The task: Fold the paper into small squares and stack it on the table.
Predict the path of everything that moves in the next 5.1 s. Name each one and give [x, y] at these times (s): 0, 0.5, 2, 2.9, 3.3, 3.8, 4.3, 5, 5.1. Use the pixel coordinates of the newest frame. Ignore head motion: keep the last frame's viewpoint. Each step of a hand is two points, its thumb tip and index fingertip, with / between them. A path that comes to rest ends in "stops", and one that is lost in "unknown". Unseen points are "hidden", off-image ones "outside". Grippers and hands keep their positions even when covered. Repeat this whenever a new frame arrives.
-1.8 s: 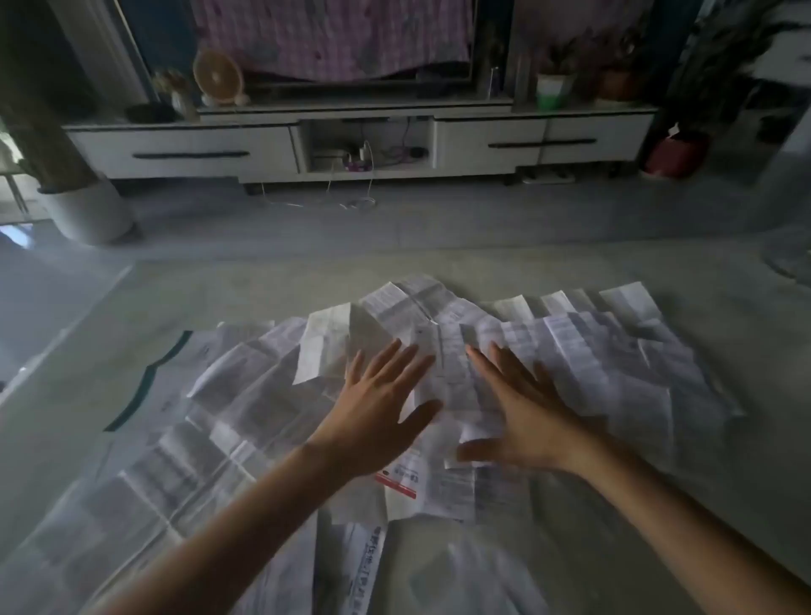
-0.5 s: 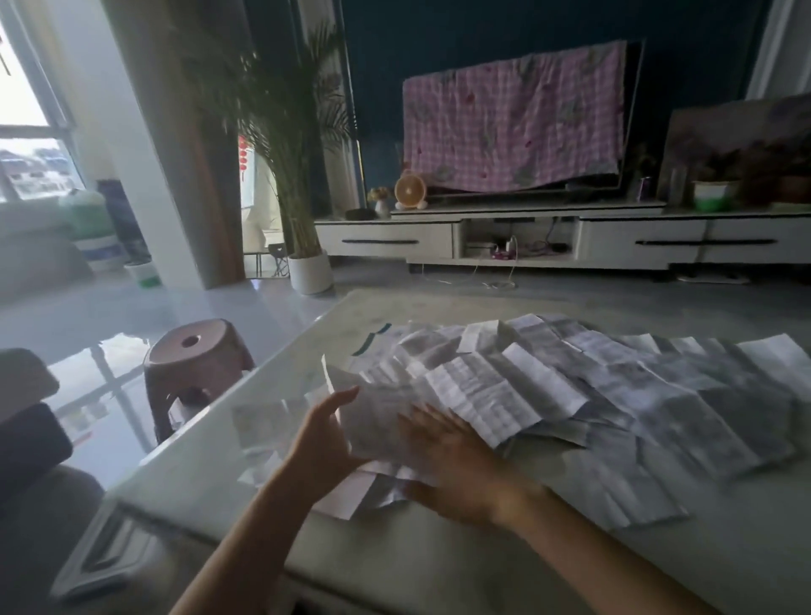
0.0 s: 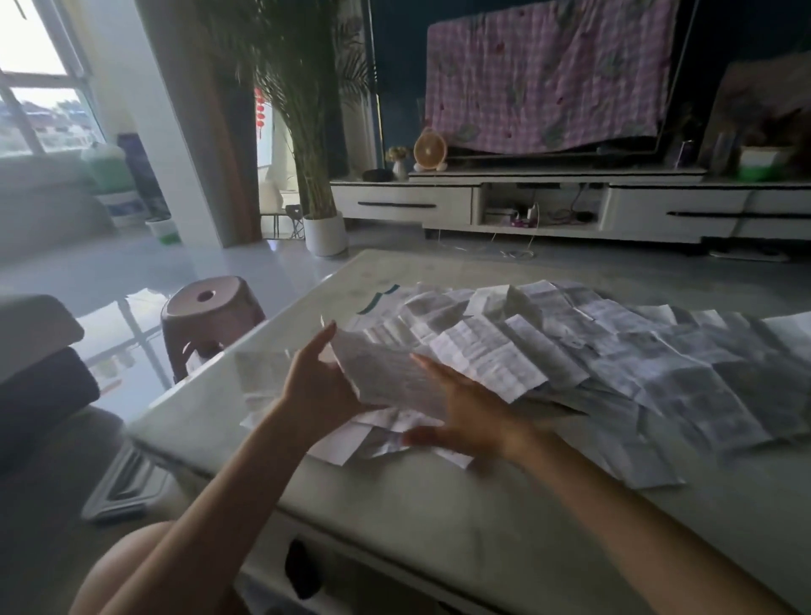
white printed leaflet: [387, 374] [499, 305] [478, 335] [487, 324] [485, 359] [499, 329] [492, 329] [498, 346] [498, 344]
left hand: [351, 318]/[399, 342] [444, 328]/[459, 348] [428, 341]/[427, 348] [447, 337]/[450, 339] [428, 347]/[442, 352] [439, 304]/[490, 339] [457, 349]/[474, 336] [469, 344]/[493, 351] [473, 358]/[486, 348]
right hand: [395, 431]/[409, 347] [497, 324]/[468, 329] [529, 342]/[519, 344] [516, 337]/[503, 326] [558, 358]/[533, 361] [506, 337]/[505, 334] [510, 350]/[494, 332] [523, 344]/[499, 342] [523, 333]/[497, 320]

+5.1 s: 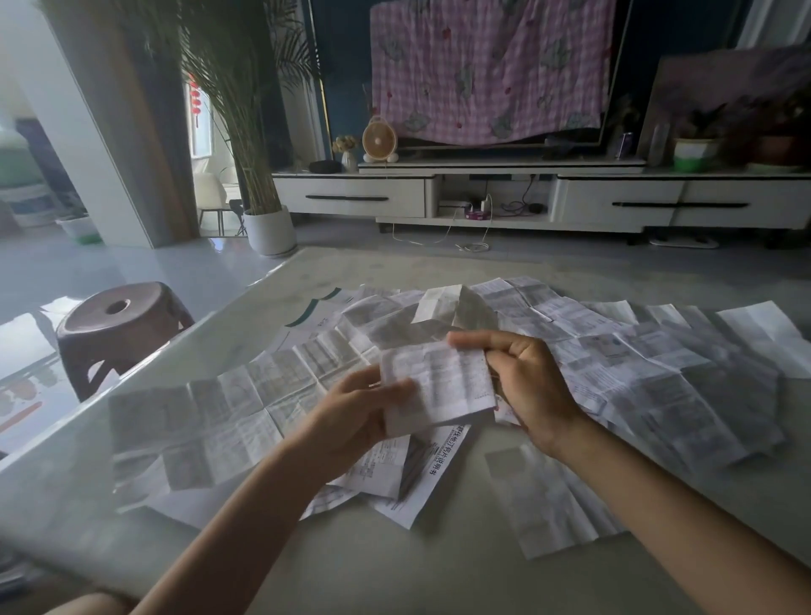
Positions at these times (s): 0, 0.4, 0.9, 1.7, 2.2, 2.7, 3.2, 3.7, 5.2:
white printed leaflet: [437, 384] [428, 381] [348, 371] [251, 299] [199, 284] stops
long off-white creased leaflet: [241, 412] [241, 412] [241, 412] [241, 412] [241, 412] [273, 377] [235, 230] [217, 325] [269, 357]
left hand: [415, 386]/[432, 370] [410, 393]/[415, 362] [323, 319]/[339, 339] [179, 313]/[192, 299] [228, 327]/[247, 315] [127, 296]/[145, 286] [197, 295]/[282, 334] [143, 302]/[231, 306] [216, 343]/[213, 344]
right hand: [475, 349]/[444, 336] [439, 384]/[438, 353] [382, 320]/[379, 340] [280, 282]/[295, 275] [270, 428]/[243, 385] [227, 407]/[241, 428] [253, 258]/[227, 259] [278, 323]/[265, 323] [337, 352]/[364, 332]

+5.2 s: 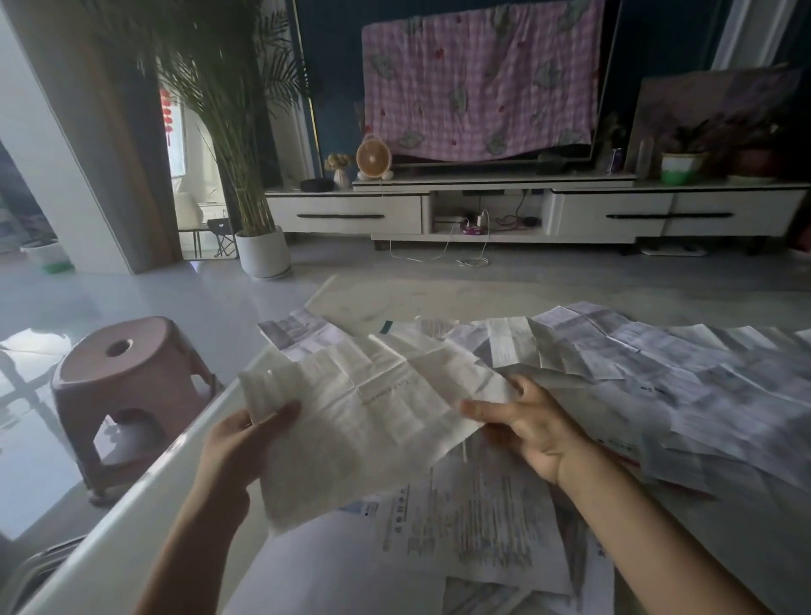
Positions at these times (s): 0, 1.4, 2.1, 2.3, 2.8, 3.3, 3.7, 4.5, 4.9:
long off-white creased leaflet: [367, 418] [428, 481] [424, 407] [430, 426] [432, 449] [428, 479] [436, 411] [423, 430] [419, 460]
left hand: [309, 407]/[301, 407] [321, 385]/[335, 386] [372, 428]/[378, 403] [361, 408]/[382, 413] [367, 401]/[398, 409] [378, 397]/[401, 423] [391, 418]/[394, 408] [344, 397]/[374, 405] [373, 422]/[384, 420]
right hand: [454, 410]/[470, 381] [404, 420]/[398, 362] [438, 383]/[424, 374] [450, 397]/[433, 385] [467, 401]/[462, 402] [421, 439]/[417, 422] [442, 385]/[439, 376] [480, 433]/[456, 448] [457, 410]/[434, 412]

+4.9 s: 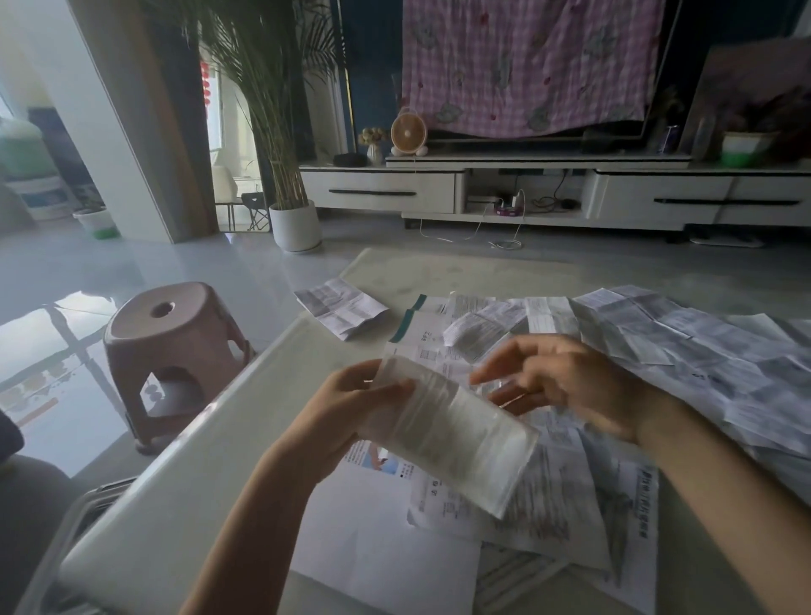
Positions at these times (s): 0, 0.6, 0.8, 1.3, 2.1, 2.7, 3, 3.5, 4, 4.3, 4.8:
white printed leaflet: [340, 307] [340, 307] [340, 307] [340, 307] [340, 307] [340, 307] [340, 307] [340, 307] [347, 296] [345, 278] [394, 295]
long off-white creased leaflet: [454, 431] [461, 441] [469, 451] [437, 446] [454, 391] [441, 391] [437, 399] [448, 370] [441, 385] [445, 352] [569, 285]
left hand: [415, 387]/[426, 385] [428, 394]/[432, 382] [448, 394]/[438, 382] [411, 378]/[411, 386] [425, 391]/[438, 392] [429, 375]/[433, 388] [427, 361]/[433, 378] [374, 319]/[384, 345] [362, 320]/[351, 313] [319, 273]/[316, 290] [349, 318]/[372, 317]
right hand: [502, 381]/[478, 381] [449, 385]/[449, 413] [446, 382]/[453, 413] [496, 443]/[493, 444] [470, 385]/[454, 370] [441, 381]/[446, 387] [439, 393]/[441, 390] [467, 326]/[475, 363] [451, 342]/[460, 364] [473, 335]/[446, 340] [584, 270]/[570, 275]

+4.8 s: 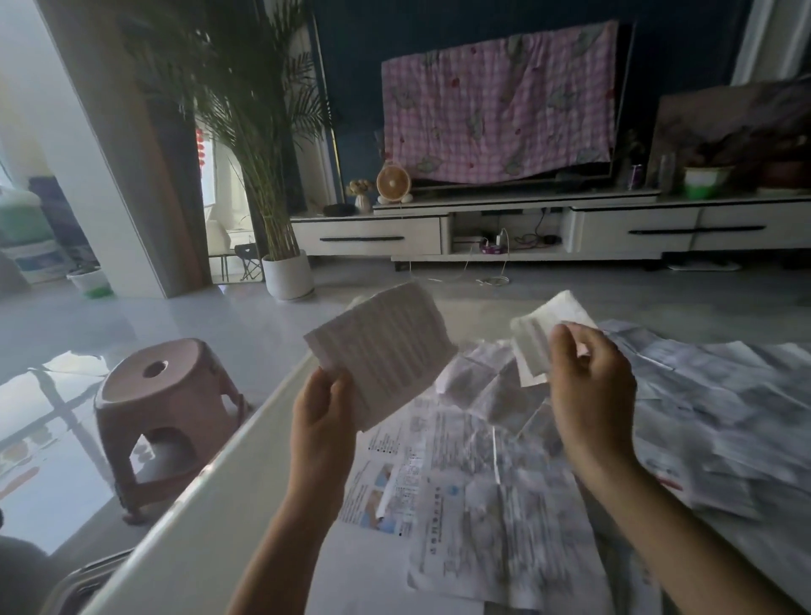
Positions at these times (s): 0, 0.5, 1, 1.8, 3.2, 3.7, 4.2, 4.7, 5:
white printed leaflet: [383, 353] [456, 433] [452, 492] [411, 440] [340, 386] [365, 363] [367, 352] [356, 363] [356, 363]
long off-white creased leaflet: [547, 332] hidden hidden [441, 517] [331, 366] [348, 350] [359, 327] stops
white leaflet with dense text: [492, 384] [492, 384] [492, 384] [492, 384] [492, 384] [492, 384] [490, 377] [487, 349] [488, 382]
left hand: [340, 375]/[363, 375] [421, 391]/[391, 370] [437, 399]/[425, 435] [354, 377]/[350, 432] [315, 374]/[314, 352] [353, 369]/[358, 356] [371, 361]/[382, 343] [426, 353]/[429, 354] [433, 378]/[433, 351]
right hand: [559, 318]/[548, 322] [443, 410]/[454, 435] [425, 418]/[438, 466] [422, 433]/[423, 460] [353, 363]/[353, 358] [451, 344]/[440, 344] [476, 411]/[474, 370] [510, 289]/[489, 284] [526, 307]/[495, 306]

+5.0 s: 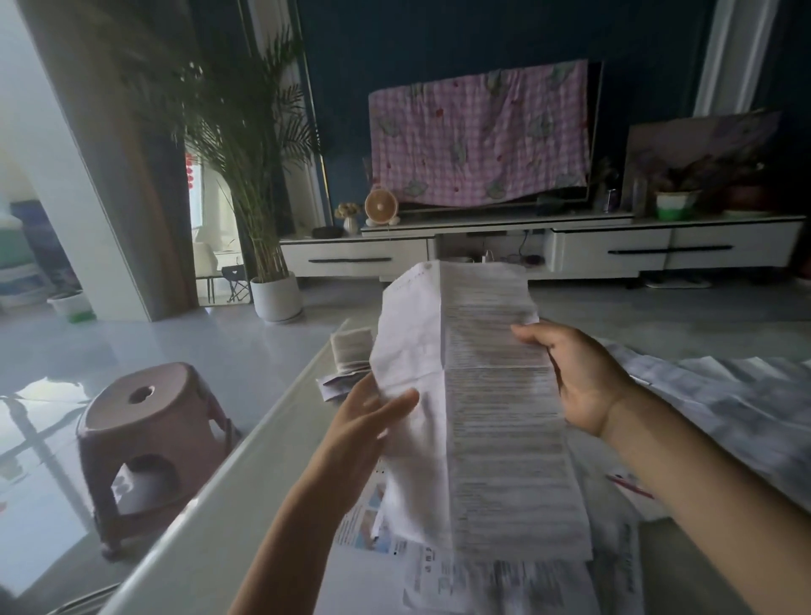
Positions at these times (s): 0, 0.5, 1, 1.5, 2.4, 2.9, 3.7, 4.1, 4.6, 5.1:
white leaflet with dense text: [475, 399] [453, 437] [473, 405] [480, 420] [476, 433] [478, 463] [481, 502] [465, 417] [492, 431] [489, 438]
left hand: [424, 397]/[422, 371] [429, 401]/[423, 384] [440, 391]/[428, 385] [434, 419]/[446, 409] [391, 360]/[452, 390] [466, 437]/[465, 436] [452, 445]/[462, 448] [416, 399]/[423, 393] [449, 426]/[463, 430] [467, 425]/[474, 425]
right hand: [508, 328]/[480, 328] [439, 403]/[434, 318] [491, 358]/[482, 355] [503, 402]/[487, 392] [484, 409]/[484, 406] [480, 454]/[480, 438] [522, 463]/[527, 471] [494, 408]/[469, 424] [506, 427]/[485, 419] [534, 397]/[503, 396]

